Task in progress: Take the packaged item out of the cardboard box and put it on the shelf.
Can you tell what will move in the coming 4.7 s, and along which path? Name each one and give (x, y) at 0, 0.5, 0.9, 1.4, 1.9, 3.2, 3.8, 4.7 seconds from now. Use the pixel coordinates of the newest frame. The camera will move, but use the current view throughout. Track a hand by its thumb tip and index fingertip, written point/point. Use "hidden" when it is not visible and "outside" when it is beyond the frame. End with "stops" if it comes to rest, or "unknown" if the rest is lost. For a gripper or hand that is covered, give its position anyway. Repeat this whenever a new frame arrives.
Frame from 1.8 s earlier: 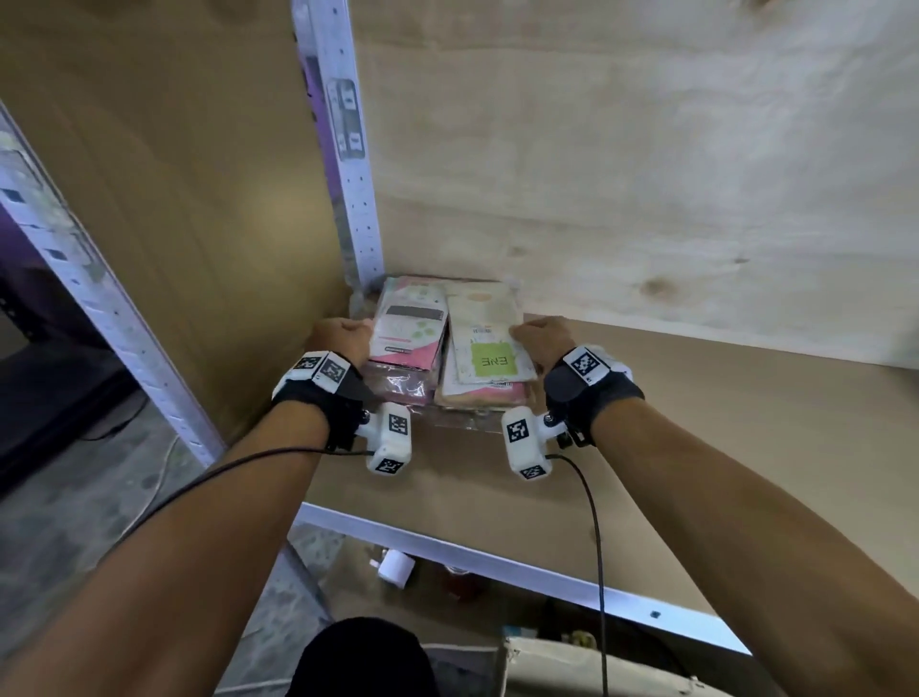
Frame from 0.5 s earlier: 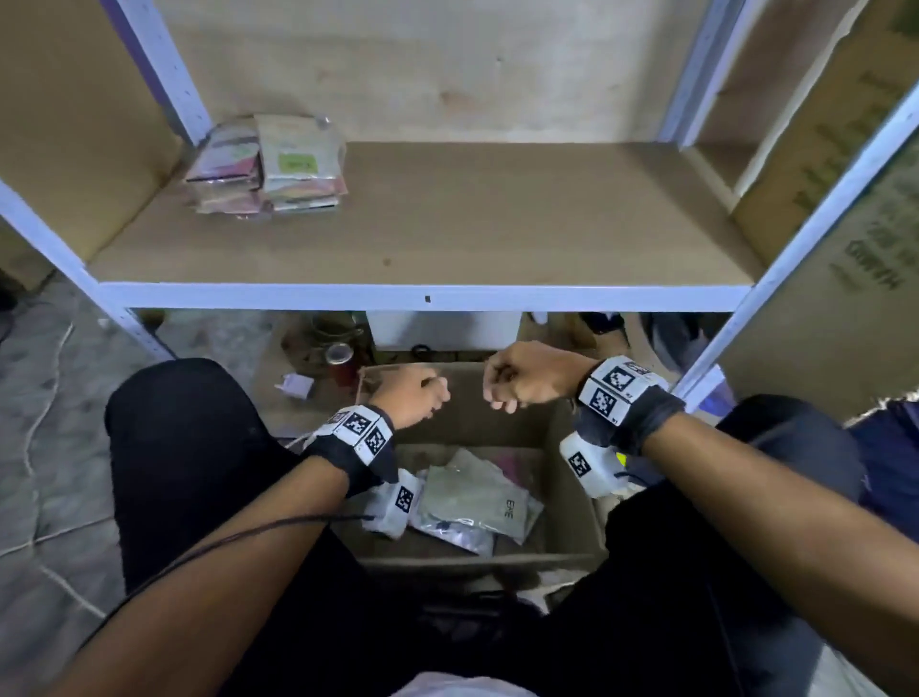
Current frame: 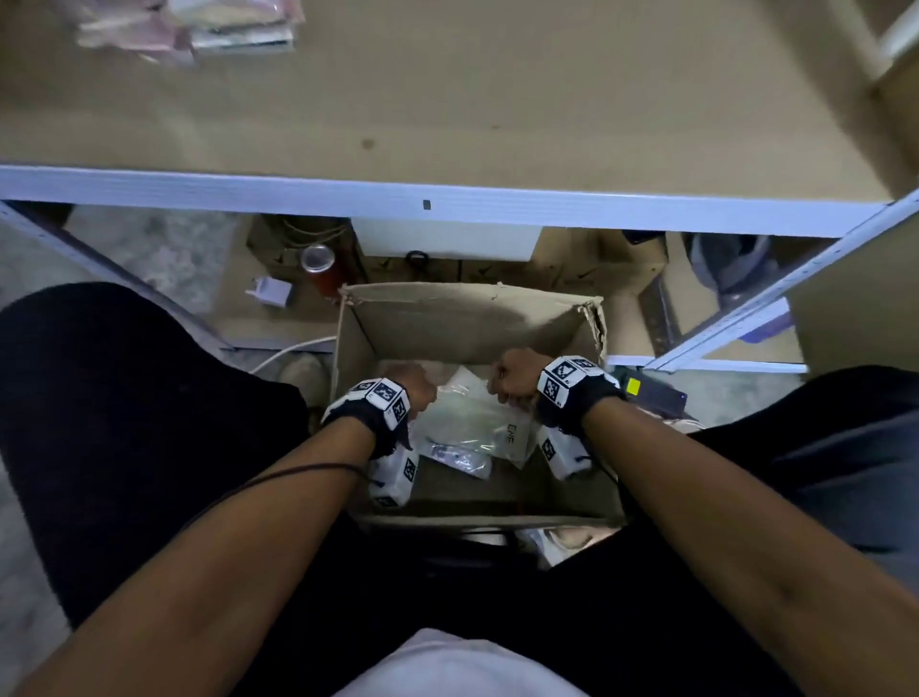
green packet of white liner socks: (474, 423) (474, 423) (456, 411) (460, 412) (474, 399) (509, 433) (518, 423) (511, 433)
pink and white packet with black stripe: (459, 456) (459, 456) (459, 456) (443, 449) (453, 443) (471, 446) (476, 425) (468, 439)
left hand: (428, 390)/(427, 396) (418, 399)/(412, 410) (420, 393)/(413, 402) (422, 390)/(415, 407) (422, 393)/(415, 412) (440, 416)/(445, 396) (448, 399)/(445, 386) (436, 400)/(442, 402)
right hand: (493, 386)/(495, 392) (482, 392)/(488, 382) (477, 441)/(471, 384) (465, 441)/(471, 389) (491, 418)/(499, 372) (517, 432)/(526, 422) (524, 430)/(535, 416) (527, 434)/(536, 433)

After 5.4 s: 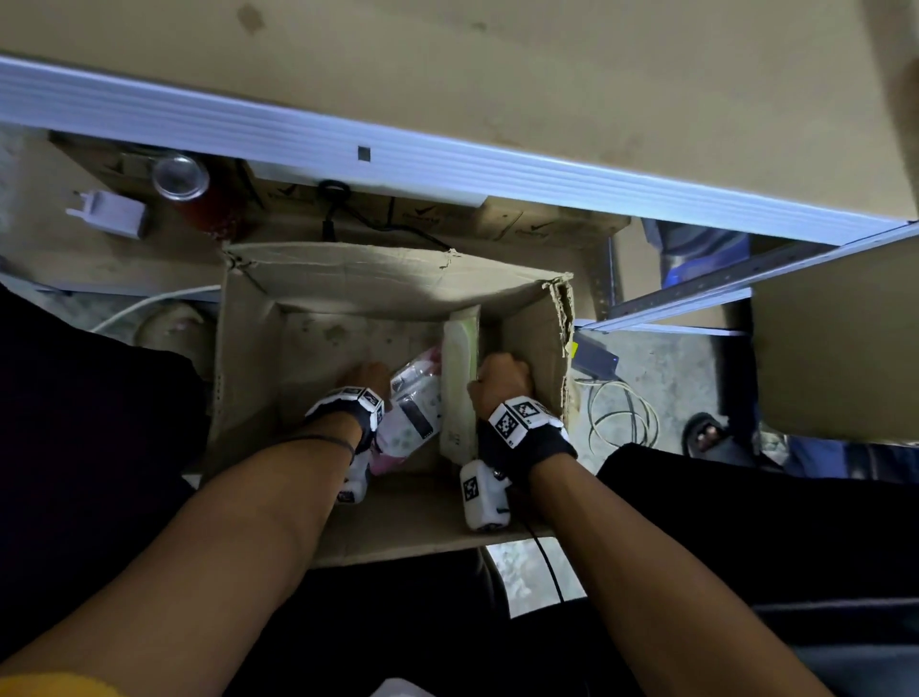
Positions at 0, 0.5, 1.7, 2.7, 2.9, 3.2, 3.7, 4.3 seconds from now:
green packet of white liner socks: (459, 385) (461, 377) (642, 315) outside outside outside outside outside
pink and white packet with black stripe: (409, 411) (407, 395) (369, 288) outside outside outside outside outside
left hand: (389, 407)/(380, 390) (387, 380)/(390, 376) (360, 195)/(388, 229) unknown
right hand: (475, 385)/(483, 377) (489, 374)/(495, 360) (720, 247)/(697, 237) outside outside outside outside outside

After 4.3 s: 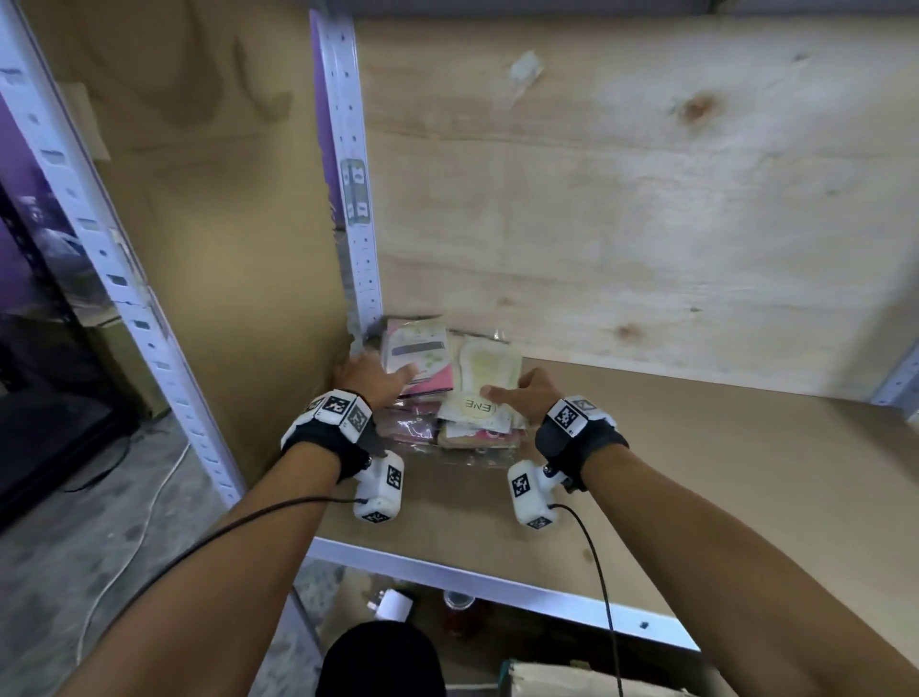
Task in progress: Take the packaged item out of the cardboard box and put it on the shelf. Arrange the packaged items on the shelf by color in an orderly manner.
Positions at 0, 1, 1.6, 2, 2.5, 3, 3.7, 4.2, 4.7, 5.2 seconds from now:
green packet of white liner socks: (484, 382) (691, 527) (713, 461) (743, 484) (750, 459) (755, 504) (798, 487) (814, 485) (819, 484) (851, 460)
left hand: (414, 364)/(388, 364) (654, 429)/(628, 447) (633, 407)/(634, 411) (699, 465)/(707, 465) (724, 475)/(708, 467) (711, 389)/(708, 403) (731, 380)/(720, 405) (790, 484)/(767, 474) (806, 479)/(776, 470) (840, 457)/(816, 448)
right hand: (486, 390)/(509, 389) (747, 531)/(737, 516) (803, 469)/(785, 465) (818, 441)/(821, 449) (774, 475)/(778, 472) (807, 502)/(781, 486) (870, 520)/(847, 510) (844, 506)/(841, 509) (854, 492)/(851, 488) (878, 470)/(873, 465)

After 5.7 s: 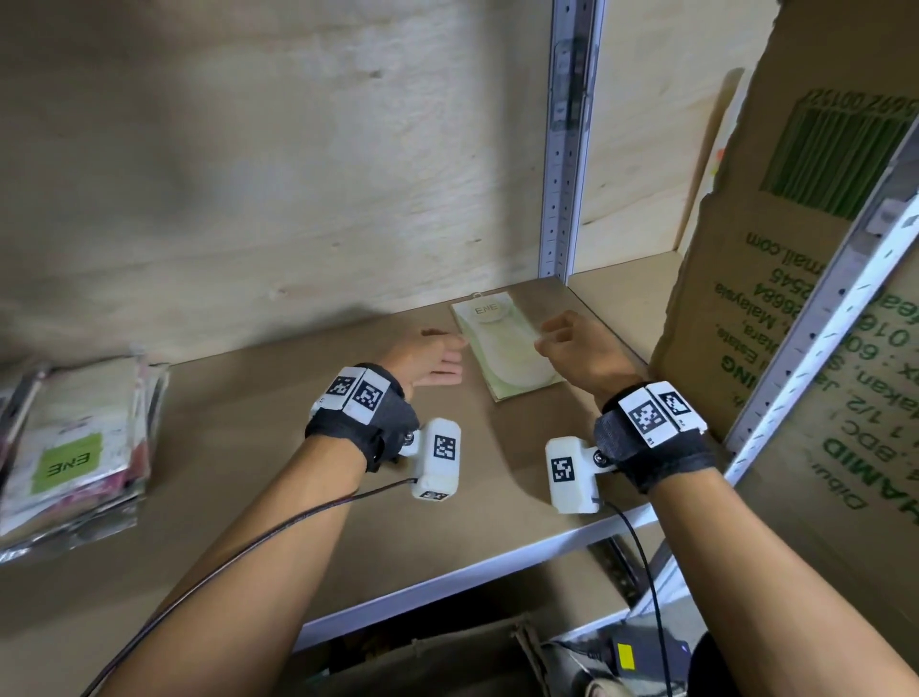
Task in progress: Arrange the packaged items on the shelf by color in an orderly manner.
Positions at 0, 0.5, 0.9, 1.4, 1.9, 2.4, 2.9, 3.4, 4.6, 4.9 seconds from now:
green packet of pink liner socks: (76, 437) (76, 437) (76, 437) (107, 434) (230, 361) (335, 372) (349, 419) (357, 400) (506, 341) (507, 341)
left hand: (465, 341)/(462, 344) (141, 371)/(153, 378) outside outside (207, 395)/(194, 409) (324, 381)/(330, 378) (270, 347)/(276, 358) (265, 346)/(294, 371) (510, 363)/(484, 361) (511, 360)/(478, 362)
right hand: (537, 339)/(542, 327) (333, 412)/(332, 414) (102, 422)/(136, 427) (151, 438)/(176, 424) (261, 293)/(267, 334) (378, 431)/(384, 440) (411, 432)/(398, 434) (412, 414)/(403, 413) (547, 374)/(555, 370) (550, 375)/(555, 374)

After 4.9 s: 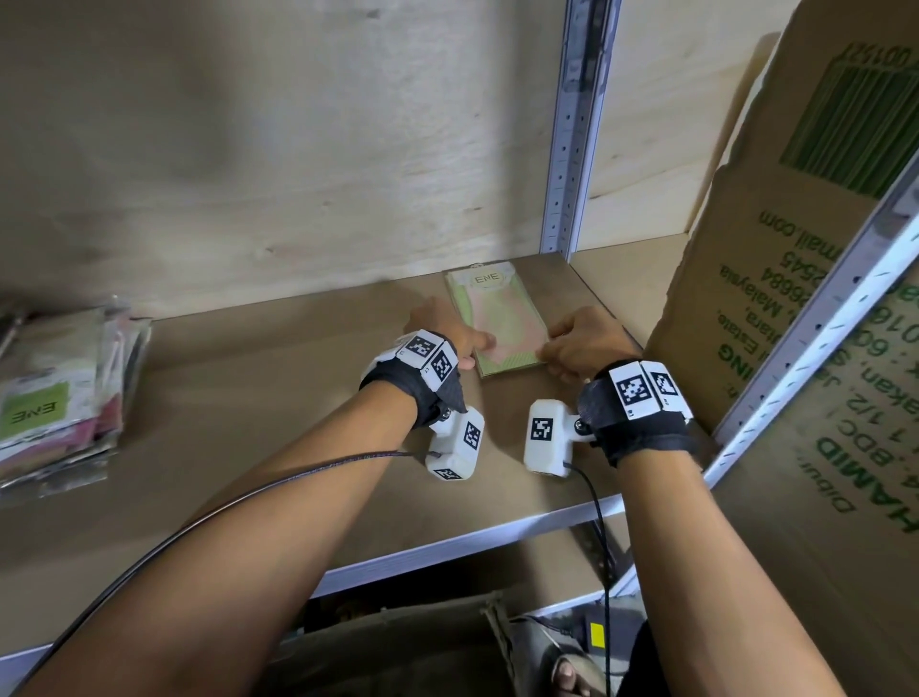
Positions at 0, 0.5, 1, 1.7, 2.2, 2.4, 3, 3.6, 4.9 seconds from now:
green packet of beige liner socks: (46, 388) (46, 388) (46, 388) (40, 386) (147, 365) (217, 347) (289, 347) (287, 386) (410, 313)
left hand: (501, 337)/(467, 337) (384, 334)/(372, 346) (68, 374)/(75, 382) outside (48, 402)/(96, 354) (192, 395)/(201, 360) (277, 354)/(280, 340) (206, 287)/(220, 300) (393, 356)/(389, 351)
right hand: (539, 355)/(545, 354) (495, 339)/(503, 330) (245, 409)/(238, 398) (63, 413)/(93, 417) (173, 354)/(192, 334) (224, 307)/(224, 310) (332, 382)/(359, 389) (319, 391)/(324, 394) (441, 344)/(451, 328)

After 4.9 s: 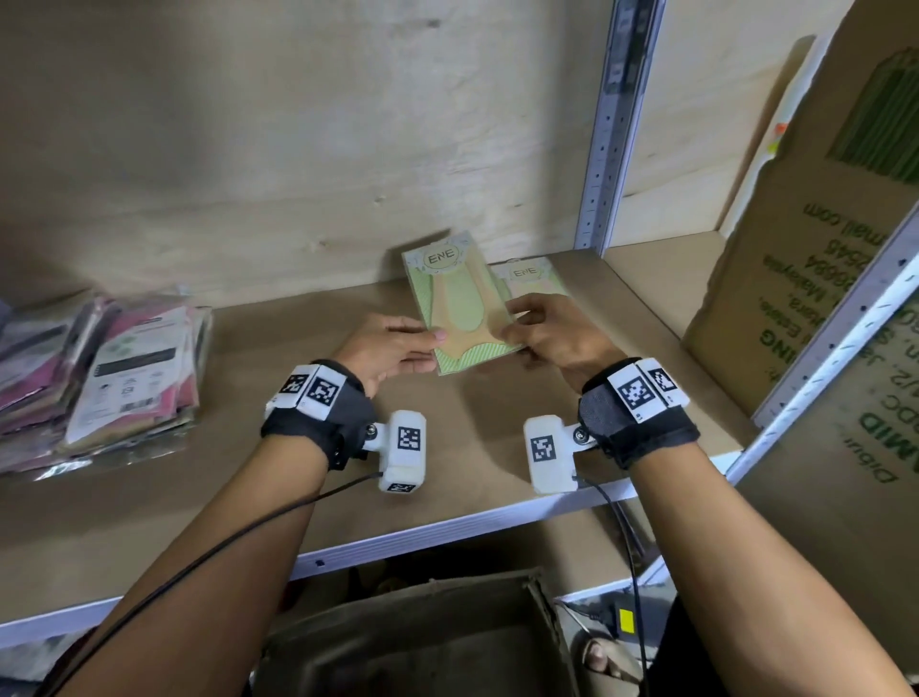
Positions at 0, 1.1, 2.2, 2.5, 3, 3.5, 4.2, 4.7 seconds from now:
green packet of beige liner socks: (461, 302) (539, 306) stops
pink packet of tan stockings: (136, 371) (136, 371) (136, 371) (136, 371) (136, 371) (165, 377) (298, 337) (362, 341)
left hand: (447, 340)/(441, 337) (538, 334)/(510, 326) (423, 339)/(397, 340) (290, 349)/(285, 354) (58, 333)/(65, 338) (47, 355)/(57, 362) (246, 295)/(256, 308) (312, 326)/(323, 319)
right hand: (492, 330)/(500, 316) (578, 324)/(586, 330) (543, 314)/(542, 310) (413, 366)/(407, 364) (187, 355)/(211, 364) (187, 402)/(212, 407) (323, 353)/(326, 346) (414, 340)/(426, 330)

